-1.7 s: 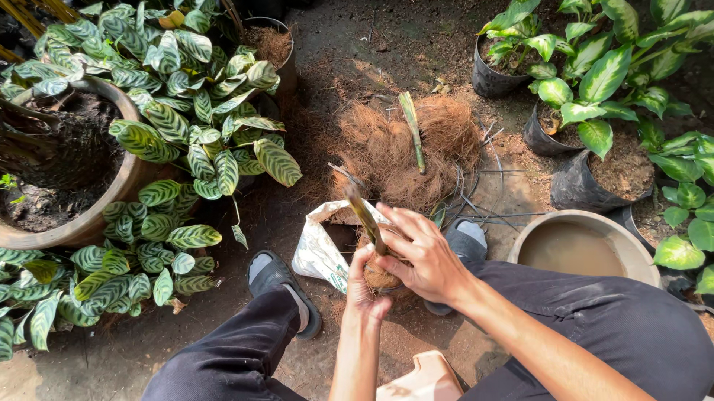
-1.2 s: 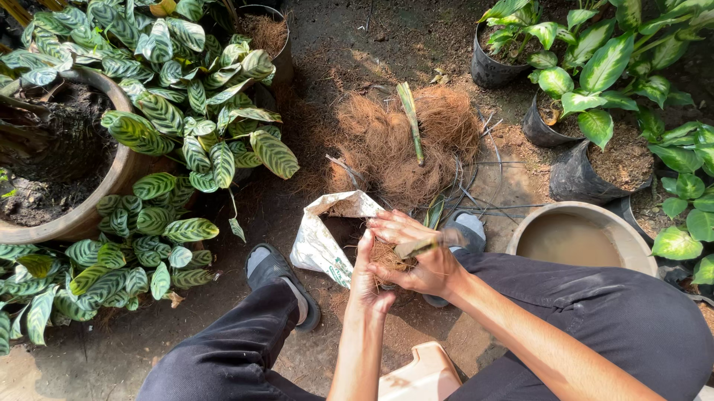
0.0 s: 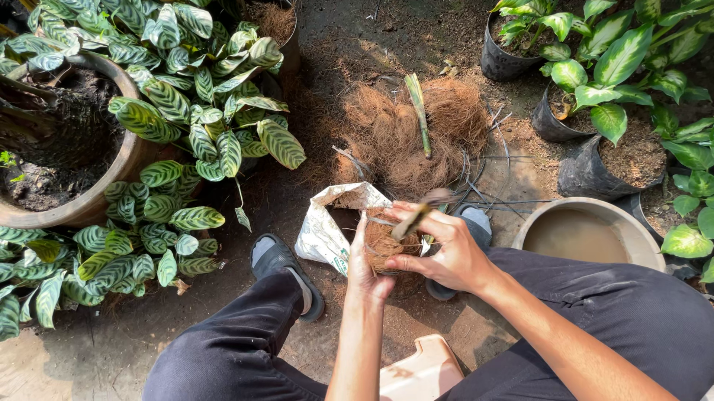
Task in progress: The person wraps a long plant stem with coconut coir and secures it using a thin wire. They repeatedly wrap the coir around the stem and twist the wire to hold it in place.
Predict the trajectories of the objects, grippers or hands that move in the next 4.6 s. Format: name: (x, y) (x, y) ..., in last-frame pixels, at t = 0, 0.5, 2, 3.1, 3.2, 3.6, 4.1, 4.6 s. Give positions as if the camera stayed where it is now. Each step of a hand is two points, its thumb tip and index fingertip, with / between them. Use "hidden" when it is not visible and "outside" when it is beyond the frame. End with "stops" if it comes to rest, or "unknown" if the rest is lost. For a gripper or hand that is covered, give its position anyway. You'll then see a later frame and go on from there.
long plant stem with coir-wrapped root ball: (390, 238) (400, 243) (406, 236) (393, 235) (392, 230) (406, 225) (420, 211) (423, 207)
left hand: (361, 211)/(384, 205) (378, 222)/(392, 216) (383, 221)/(405, 222) (385, 225)/(392, 224) (381, 222)/(391, 215) (354, 215)/(394, 207) (354, 217)/(358, 217) (391, 237)/(387, 228)
right hand: (389, 268)/(388, 216) (382, 271)/(388, 212) (387, 261)/(402, 206) (404, 244)/(400, 213) (407, 251)/(403, 201) (400, 259)/(399, 198) (410, 243)/(415, 188) (410, 238)/(418, 184)

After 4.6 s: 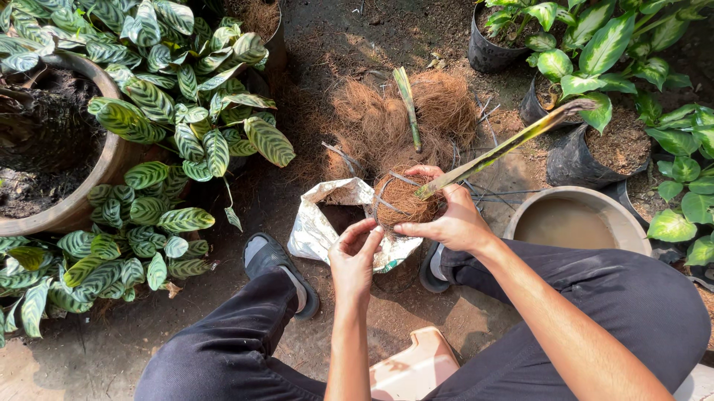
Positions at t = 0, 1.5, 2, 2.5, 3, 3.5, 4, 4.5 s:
long plant stem with coir-wrapped root ball: (409, 199) (390, 218) (392, 235) (381, 226) (394, 243) (393, 229) (393, 226) (386, 241)
left hand: (379, 231)/(375, 222) (344, 209)/(375, 198) (365, 223)/(369, 204) (337, 220)/(367, 206) (366, 219)/(382, 215) (354, 221)/(378, 208) (347, 218)/(376, 200) (346, 222)/(379, 209)
right hand: (398, 231)/(405, 176) (383, 250)/(383, 191) (375, 233)/(373, 206) (365, 239)/(371, 196) (385, 233)/(379, 229) (380, 231)/(385, 203) (376, 245)/(383, 192) (388, 239)/(388, 235)

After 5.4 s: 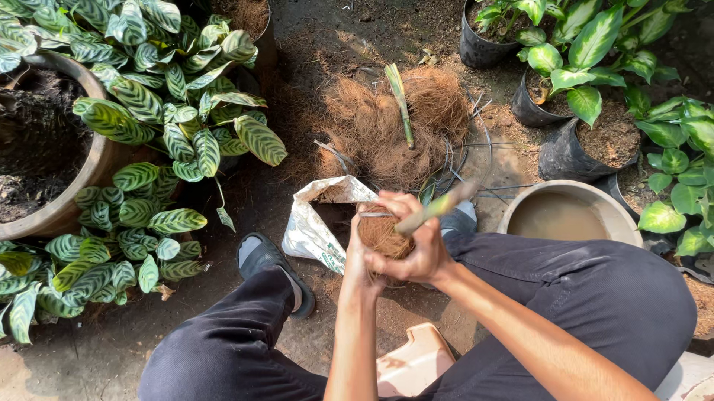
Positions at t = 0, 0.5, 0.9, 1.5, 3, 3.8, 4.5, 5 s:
long plant stem with coir-wrapped root ball: (388, 233) (388, 237) (391, 238) (384, 238) (374, 248) (374, 240) (368, 229) (344, 216)
left hand: (357, 208)/(379, 201) (368, 215)/(384, 209) (373, 219)/(384, 213) (338, 214)/(375, 211) (347, 219)/(368, 213) (346, 222)/(360, 220) (342, 214)/(355, 204) (312, 220)/(332, 201)
right hand: (374, 260)/(381, 202) (363, 261)/(375, 221) (368, 243)/(377, 225) (366, 242)/(370, 211) (364, 231)/(358, 224) (356, 239)/(363, 220) (367, 254)/(368, 203) (391, 257)/(394, 247)

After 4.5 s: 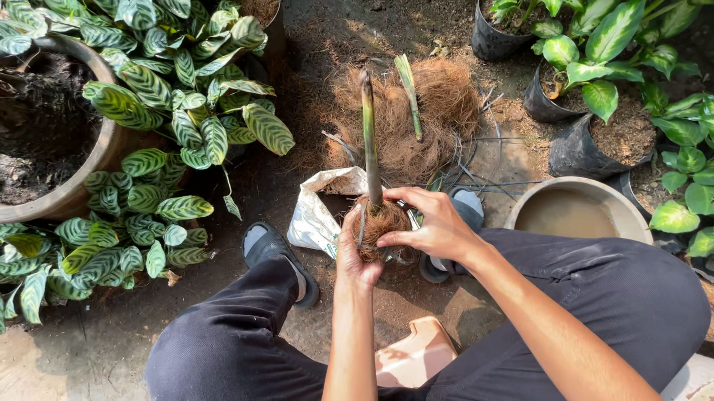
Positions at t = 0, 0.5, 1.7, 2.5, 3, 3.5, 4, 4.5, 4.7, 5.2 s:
long plant stem with coir-wrapped root ball: (379, 221) (356, 206) (379, 208) (401, 229) (408, 253) (410, 257) (406, 256) (396, 251) (391, 251) (382, 241)
thin gray wire tie: hidden (384, 230) (383, 207) (429, 205) (389, 245) (396, 251) (399, 263) (422, 200) (466, 83) hidden
thin gray wire tie: hidden hidden hidden hidden hidden hidden (397, 250) (382, 244) (375, 239) (365, 232)
left hand: (354, 205)/(366, 195) (323, 209)/(344, 191) (371, 215)/(356, 198) (376, 223)/(385, 212) (396, 234)/(404, 215) (400, 239)/(408, 222) (396, 242)/(405, 226) (379, 237)/(393, 225) (376, 230)/(384, 228) (358, 223)/(377, 219)
right hand: (379, 245)/(381, 194) (404, 248)/(406, 238) (389, 229)/(395, 221) (449, 207)/(441, 197) (408, 228)/(403, 224) (409, 225)/(405, 221) (420, 233)/(421, 230) (444, 165)/(441, 172) (467, 139)/(462, 128) (391, 225)/(391, 217)

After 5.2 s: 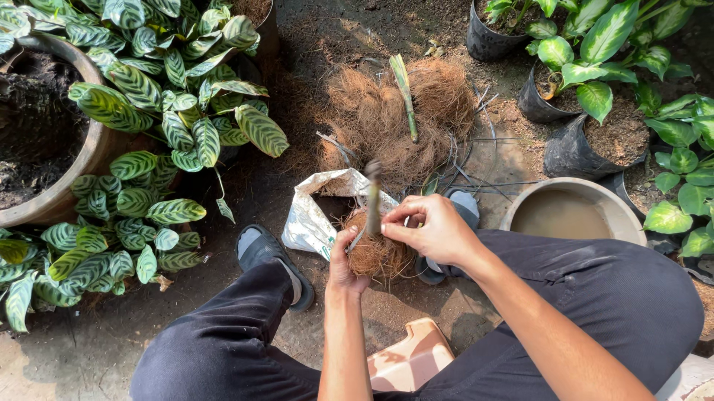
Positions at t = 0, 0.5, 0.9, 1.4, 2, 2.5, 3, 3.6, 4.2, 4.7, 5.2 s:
long plant stem with coir-wrapped root ball: (376, 245) (355, 231) (336, 223) (347, 229) (401, 193) (369, 223) (376, 228) (393, 225) (404, 233) (398, 212) (377, 218)
thin gray wire tie: (358, 236) (380, 210) (440, 240) hidden hidden hidden hidden hidden hidden hidden hidden
thin gray wire tie: hidden hidden hidden (353, 200) (380, 193) (357, 211) (352, 211) (368, 205) (338, 165) (334, 187) (397, 137)
left hand: (352, 228)/(370, 223) (330, 228)/(346, 215) (301, 230)/(325, 210) (311, 226)/(347, 202) (364, 221)/(370, 214) (355, 219)/(338, 204) (314, 224)/(348, 202) (367, 225)/(370, 208) (287, 132)/(290, 137) (335, 205)/(319, 178) (408, 251)/(347, 200)
right hand: (384, 229)/(385, 222) (390, 225)/(386, 224) (469, 193)/(464, 222) (420, 214)/(435, 157) (389, 223)/(394, 173) (372, 248)/(370, 195) (390, 230)/(390, 202) (392, 232)/(378, 185) (416, 241)/(383, 203) (401, 214)/(389, 182) (419, 191)/(378, 189)

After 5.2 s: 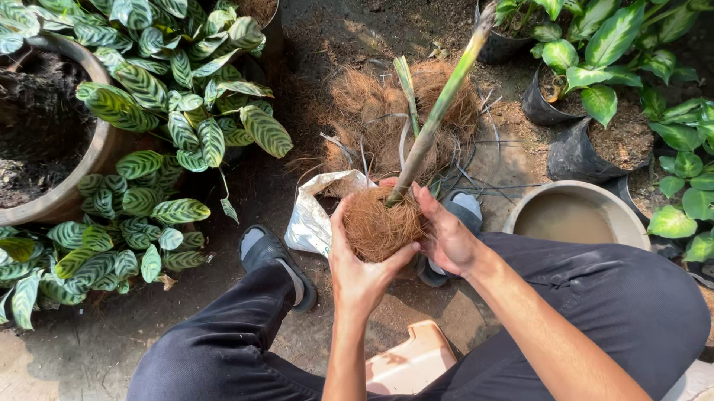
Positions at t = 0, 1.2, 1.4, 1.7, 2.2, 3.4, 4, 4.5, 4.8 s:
long plant stem with coir-wrapped root ball: (383, 217) (386, 221) (389, 225) (383, 229) (403, 223) (394, 218) (387, 224) (396, 208) (388, 215)
left hand: (414, 250)/(353, 198) (412, 247)/(363, 199) (321, 239)/(341, 201) (379, 235)/(356, 203) (394, 230)/(373, 198) (377, 229)/(382, 216) (365, 225)/(379, 221) (347, 215)/(357, 202) (319, 215)/(356, 190)
right hand: (426, 190)/(384, 187) (412, 199)/(378, 184) (416, 202)/(389, 194) (404, 223)/(383, 201) (424, 190)/(389, 194) (393, 228)/(400, 181) (409, 223)/(399, 187) (404, 230)/(410, 178) (403, 248)/(411, 182)

